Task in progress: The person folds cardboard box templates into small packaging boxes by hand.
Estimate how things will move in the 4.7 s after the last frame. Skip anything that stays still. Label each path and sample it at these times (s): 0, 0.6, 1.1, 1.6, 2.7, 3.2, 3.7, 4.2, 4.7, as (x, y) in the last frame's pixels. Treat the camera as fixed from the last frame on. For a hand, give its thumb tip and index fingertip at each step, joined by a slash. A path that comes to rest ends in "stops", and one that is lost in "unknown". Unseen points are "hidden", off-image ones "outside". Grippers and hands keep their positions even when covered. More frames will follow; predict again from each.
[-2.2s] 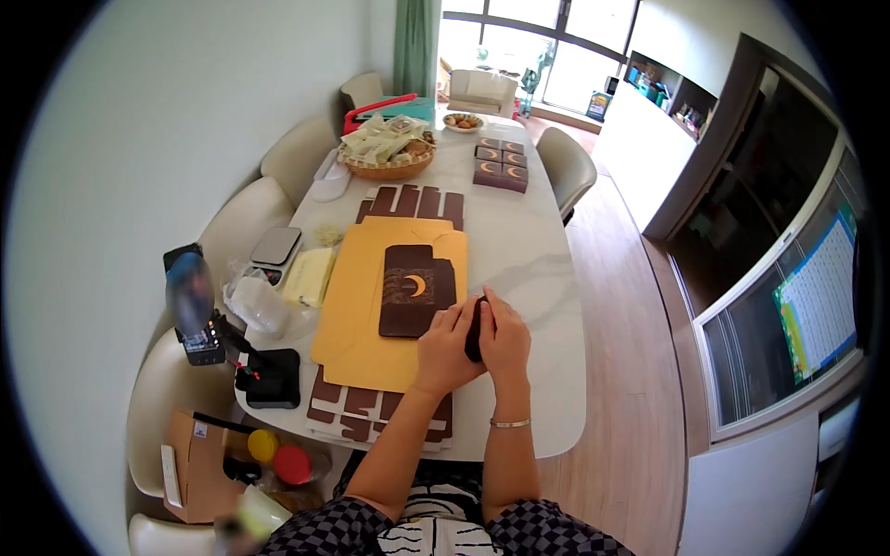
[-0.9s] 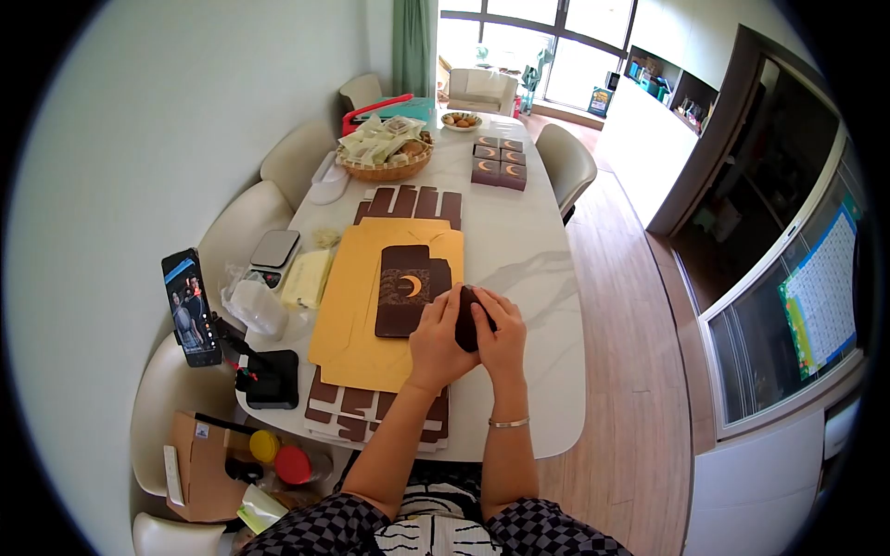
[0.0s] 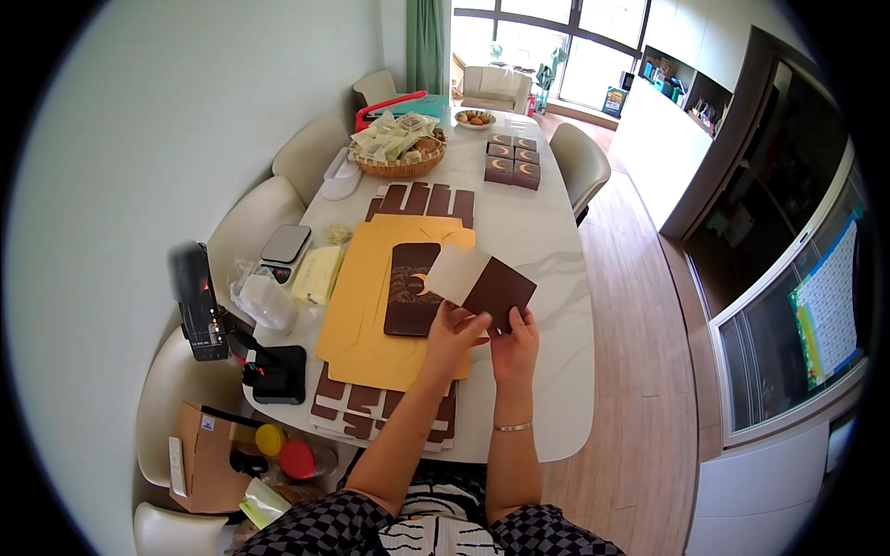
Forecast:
brown crescent moon box: (495, 292) (493, 308) (484, 311) (484, 312) (483, 332) (472, 330) (487, 330) (489, 332) (481, 332)
left hand: (484, 315)/(473, 298) (486, 335)/(469, 296) (474, 334)/(461, 291) (452, 303)/(455, 288) (474, 316)/(479, 319) (460, 319)/(469, 317) (470, 311)/(470, 306) (469, 316)/(475, 317) (463, 308)/(476, 315)
right hand: (513, 309)/(515, 295) (526, 310)/(504, 307) (526, 306)/(516, 298) (490, 312)/(503, 293) (503, 305)/(499, 308) (493, 307)/(493, 305) (513, 310)/(508, 306) (526, 310)/(511, 302) (501, 315)/(497, 305)

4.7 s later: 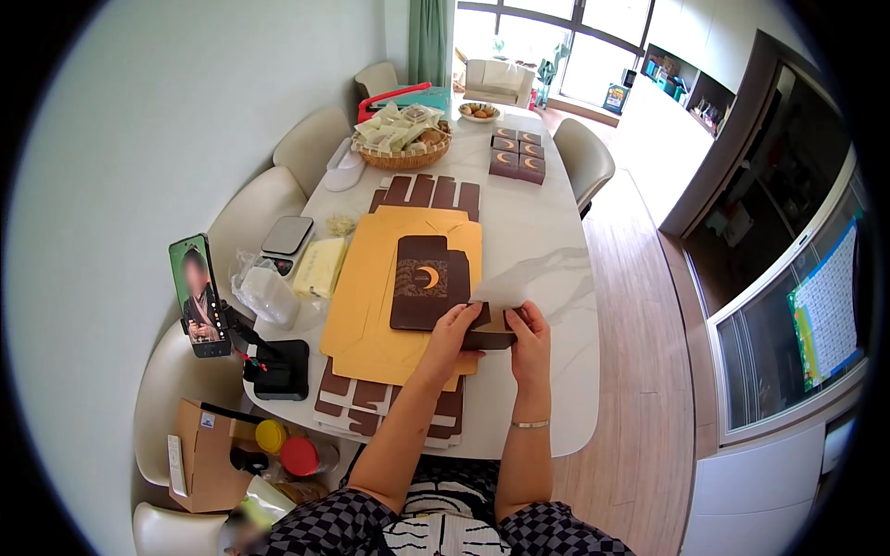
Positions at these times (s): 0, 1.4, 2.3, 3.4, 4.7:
brown crescent moon box: (491, 327) (508, 316) (494, 313) (498, 327) (499, 327)
left hand: (474, 302)/(485, 309) outside (492, 317)/(480, 281) (480, 305)/(485, 296) (487, 309)/(484, 295)
right hand: (512, 310)/(507, 300) (538, 311)/(534, 307) (523, 297)/(516, 295) (524, 300)/(522, 291) (508, 308)/(511, 297)

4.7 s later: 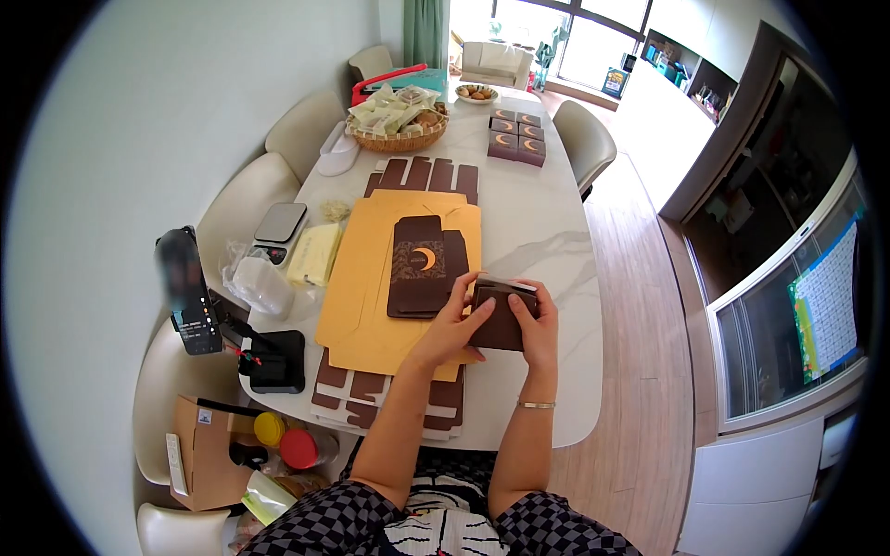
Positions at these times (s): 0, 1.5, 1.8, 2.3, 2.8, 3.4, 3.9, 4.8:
brown crescent moon box: (501, 316) (500, 311) (496, 317) (499, 334) (501, 350) (493, 349) (487, 344) (505, 314)
left hand: (489, 297)/(484, 282) (489, 295)/(480, 274) (480, 288)/(482, 280) (490, 301)/(493, 297) (491, 300)/(495, 290) (492, 298)/(494, 296) (487, 296)/(485, 283) (502, 328)/(499, 290)

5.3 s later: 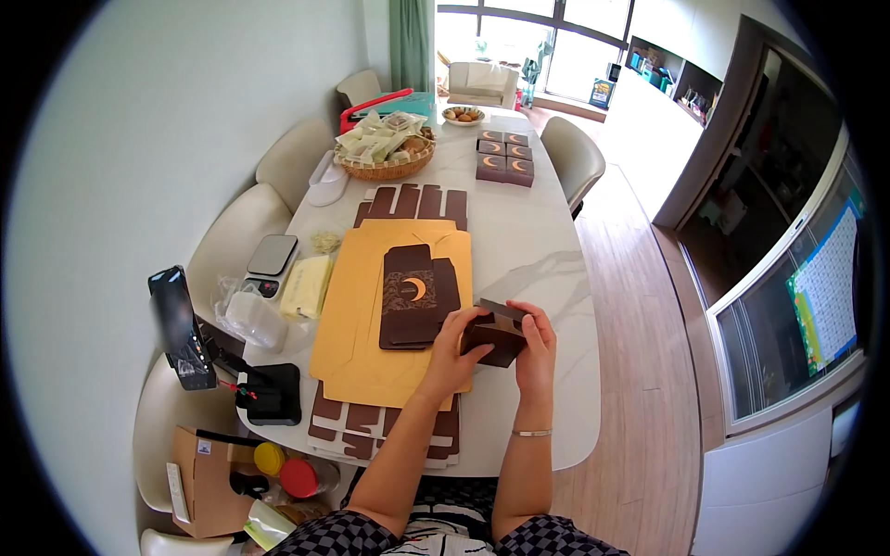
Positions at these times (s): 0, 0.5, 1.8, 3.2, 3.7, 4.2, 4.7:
brown crescent moon box: (496, 335) (488, 336) (483, 343) (491, 336) (492, 339) (486, 333) (477, 334)
left hand: (489, 345)/(484, 313) (479, 326)/(472, 305) (487, 345)/(475, 304) (502, 357)/(473, 304) (502, 355)/(488, 306) (497, 352)/(470, 297) (499, 350)/(456, 298)
right hand: (521, 317)/(514, 306) (509, 321)/(508, 312) (499, 335)/(497, 323) (495, 320)/(497, 312) (498, 317)/(500, 306) (495, 322)/(501, 306) (496, 327)/(497, 308)

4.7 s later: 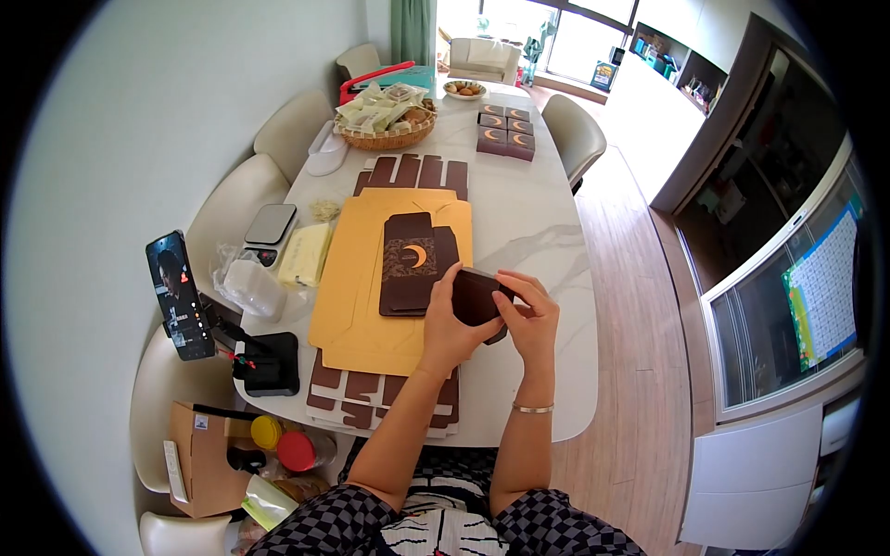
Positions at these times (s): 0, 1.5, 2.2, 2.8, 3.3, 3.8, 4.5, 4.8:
left hand: (501, 317)/(459, 264) (494, 310)/(467, 261) (498, 311)/(471, 266) (496, 316)/(471, 267) (493, 309)/(462, 267) (433, 281)/(468, 276) (471, 298)/(465, 277) (472, 299)/(477, 289)
right hand: (498, 293)/(500, 274) (489, 290)/(495, 276) (494, 293)/(498, 285) (492, 298)/(491, 280) (489, 299)/(495, 283) (474, 333)/(502, 262) (500, 302)/(516, 272) (512, 308)/(520, 284)

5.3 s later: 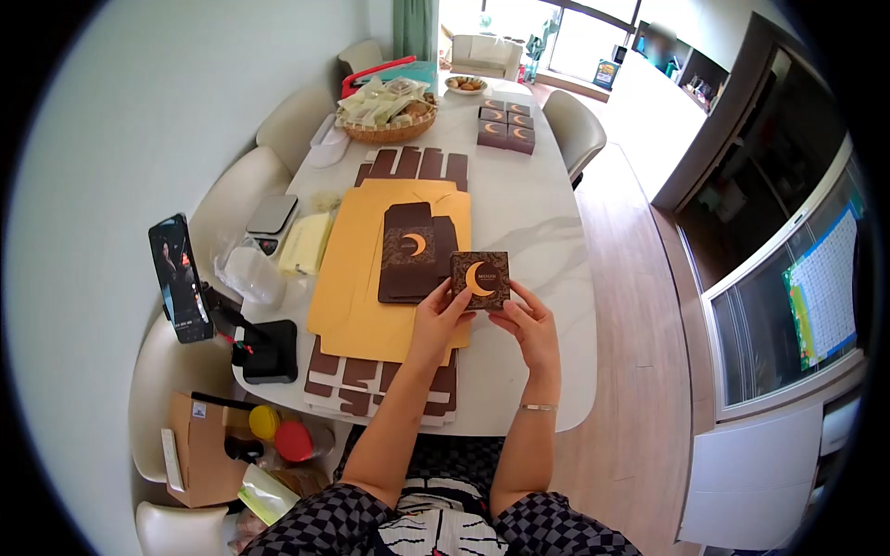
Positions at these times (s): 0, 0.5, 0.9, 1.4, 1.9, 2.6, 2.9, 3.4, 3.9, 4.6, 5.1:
brown crescent moon box: (480, 281) (514, 256) (519, 188) (498, 155) (492, 152) stops
flat brown box template: (413, 250) (413, 250) (413, 250) (413, 250) (413, 250) (413, 250) (413, 250) (414, 254) (455, 246) (466, 238) (457, 256)
left hand: (465, 290)/(466, 278) (502, 274)/(488, 252) (495, 196)/(493, 181) (483, 168)/(481, 155) (488, 170)/(478, 152) (444, 177)/(441, 157) (392, 247)/(371, 230) (408, 274)/(387, 254) (429, 253)/(414, 238) (457, 255)/(473, 261) (423, 262)/(436, 265)
right hand: (506, 303)/(506, 282) (536, 280)/(535, 271) (539, 209)/(537, 207) (515, 162)/(514, 166) (503, 160)/(507, 163) (495, 210)/(498, 205) (458, 256)/(466, 250) (450, 265)/(456, 263) (493, 273)/(490, 275) (466, 282)/(470, 259) (493, 289)/(504, 268)

